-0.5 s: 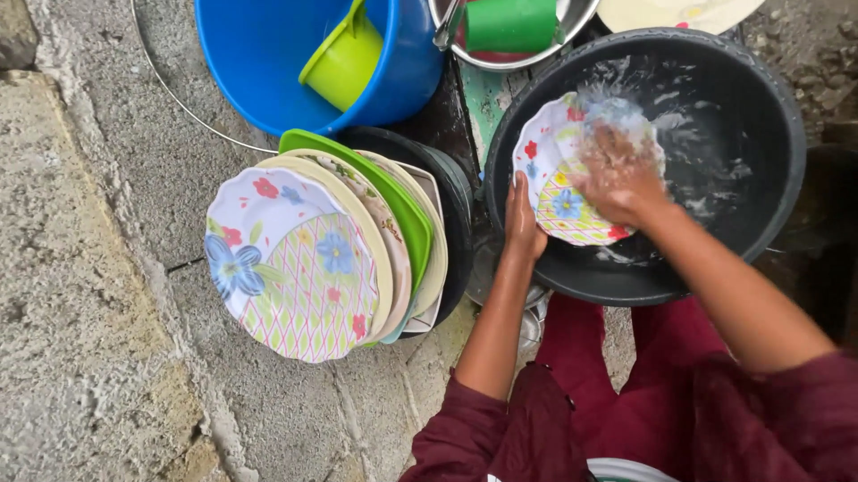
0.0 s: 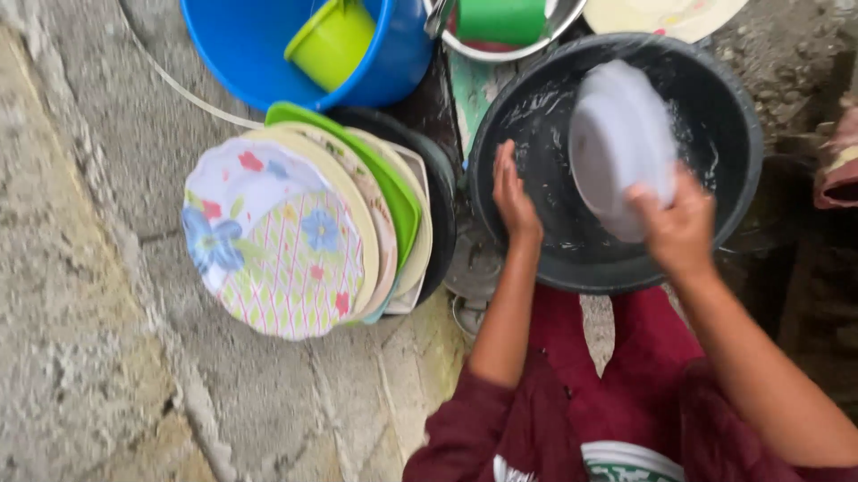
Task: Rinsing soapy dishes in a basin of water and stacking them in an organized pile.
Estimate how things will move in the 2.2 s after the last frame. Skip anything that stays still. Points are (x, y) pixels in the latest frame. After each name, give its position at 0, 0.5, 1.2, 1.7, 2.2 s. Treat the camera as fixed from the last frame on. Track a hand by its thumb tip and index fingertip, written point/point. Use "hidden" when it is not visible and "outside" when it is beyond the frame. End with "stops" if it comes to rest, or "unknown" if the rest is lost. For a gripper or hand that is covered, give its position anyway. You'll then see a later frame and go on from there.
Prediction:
white floral scalloped plate: (622, 150) (636, 161) (576, 155) (653, 141) outside
left hand: (506, 163)/(509, 144) (674, 116)/(670, 75) (557, 170)/(557, 160) (680, 213)/(697, 209) (644, 212)/(631, 163)
right hand: (636, 185)/(641, 176) (676, 175)/(677, 134) (618, 148)/(583, 122) (730, 92)/(708, 82) outside

